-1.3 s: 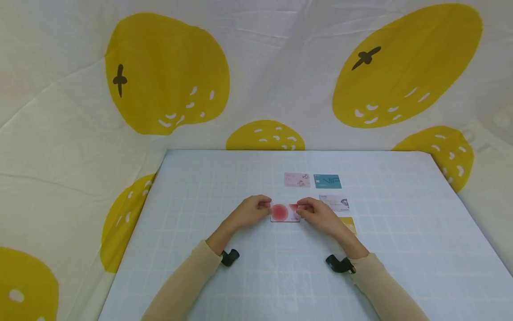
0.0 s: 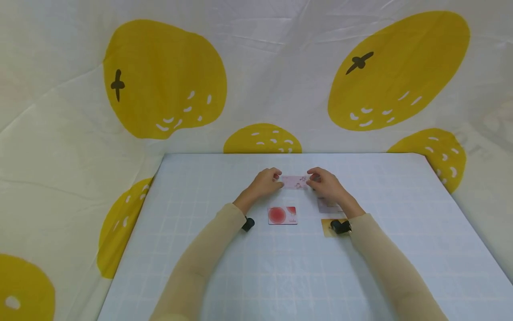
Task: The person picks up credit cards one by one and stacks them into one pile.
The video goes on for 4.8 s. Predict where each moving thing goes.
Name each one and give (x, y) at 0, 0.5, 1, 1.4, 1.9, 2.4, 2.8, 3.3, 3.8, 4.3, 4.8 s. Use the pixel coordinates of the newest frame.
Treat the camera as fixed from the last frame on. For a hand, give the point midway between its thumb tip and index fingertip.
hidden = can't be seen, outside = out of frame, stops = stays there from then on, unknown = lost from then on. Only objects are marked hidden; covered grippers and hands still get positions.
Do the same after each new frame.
pink floral card: (293, 182) (293, 182) (293, 182) (294, 181) (294, 182) (293, 182) (294, 181) (292, 181) (287, 188) (285, 201) (283, 209)
left hand: (282, 179) (283, 181) (283, 182) (284, 182) (283, 182) (284, 182) (282, 180) (280, 181) (275, 190) (271, 202) (269, 207)
right hand: (308, 177) (305, 181) (306, 183) (306, 181) (305, 181) (306, 181) (305, 178) (305, 178) (301, 185) (298, 196) (296, 205)

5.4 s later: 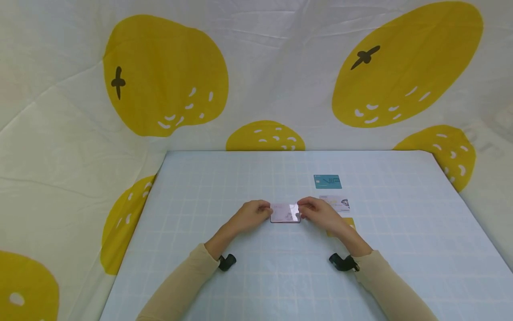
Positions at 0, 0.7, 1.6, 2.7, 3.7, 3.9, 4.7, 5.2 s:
left hand: (271, 210) (271, 210) (272, 211) (287, 197) (314, 181) stops
right hand: (298, 208) (298, 209) (298, 209) (310, 198) (335, 179) (337, 178) stops

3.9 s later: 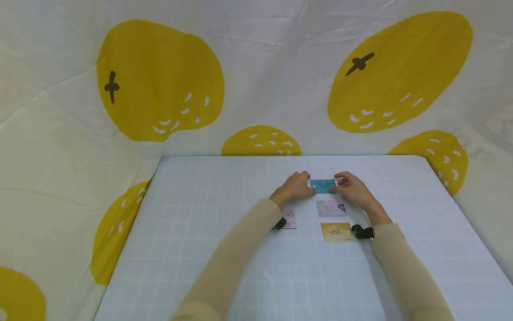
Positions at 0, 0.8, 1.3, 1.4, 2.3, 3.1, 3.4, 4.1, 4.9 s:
teal VIP card: (323, 186) (324, 185) (324, 185) (324, 186) (323, 185) (312, 186) (302, 189) (283, 200) (281, 215)
left hand: (313, 185) (313, 187) (312, 186) (312, 186) (313, 183) (300, 185) (290, 188) (269, 200) (266, 216)
right hand: (333, 183) (336, 186) (336, 185) (335, 185) (337, 183) (327, 183) (317, 185) (298, 196) (295, 212)

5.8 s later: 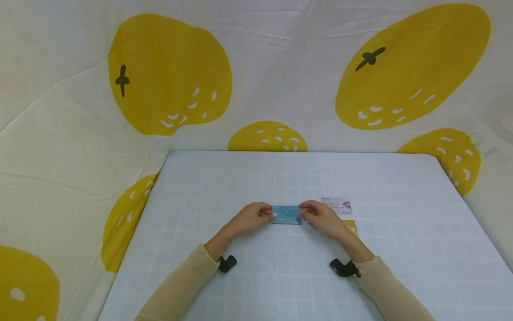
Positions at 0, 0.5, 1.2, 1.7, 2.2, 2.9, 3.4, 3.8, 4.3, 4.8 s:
left hand: (273, 215) (273, 214) (272, 214) (272, 211) (294, 203) (326, 201) (327, 204) stops
right hand: (299, 212) (299, 213) (299, 213) (300, 212) (314, 205) (345, 198) (347, 201) (348, 205) stops

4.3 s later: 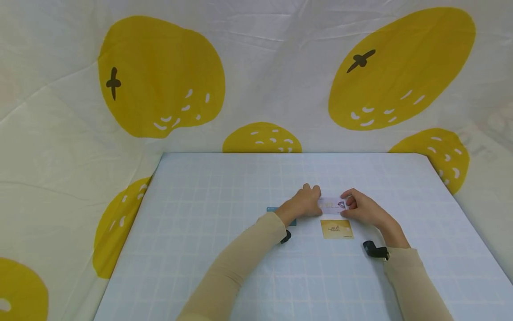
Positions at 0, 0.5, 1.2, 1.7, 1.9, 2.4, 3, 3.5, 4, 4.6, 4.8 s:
pale lavender card: (333, 206) (333, 205) (332, 205) (332, 202) (332, 202) (330, 201) (312, 196) (295, 199) (282, 207) (281, 212) (281, 214)
left hand: (320, 206) (321, 206) (322, 205) (323, 203) (323, 199) (321, 196) (302, 191) (283, 195) (270, 203) (268, 209) (268, 210)
right hand: (343, 206) (343, 206) (343, 202) (345, 198) (346, 197) (345, 195) (328, 192) (310, 195) (298, 201) (295, 207) (296, 208)

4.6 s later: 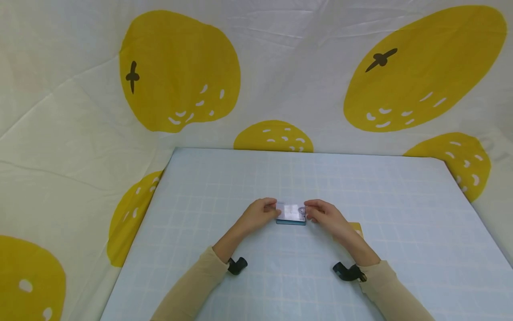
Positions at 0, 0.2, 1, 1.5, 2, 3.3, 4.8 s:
left hand: (278, 208) (278, 209) (280, 211) (280, 212) (276, 210) (335, 225) (336, 234)
right hand: (306, 207) (307, 208) (306, 211) (305, 212) (306, 212) (342, 219) (360, 233)

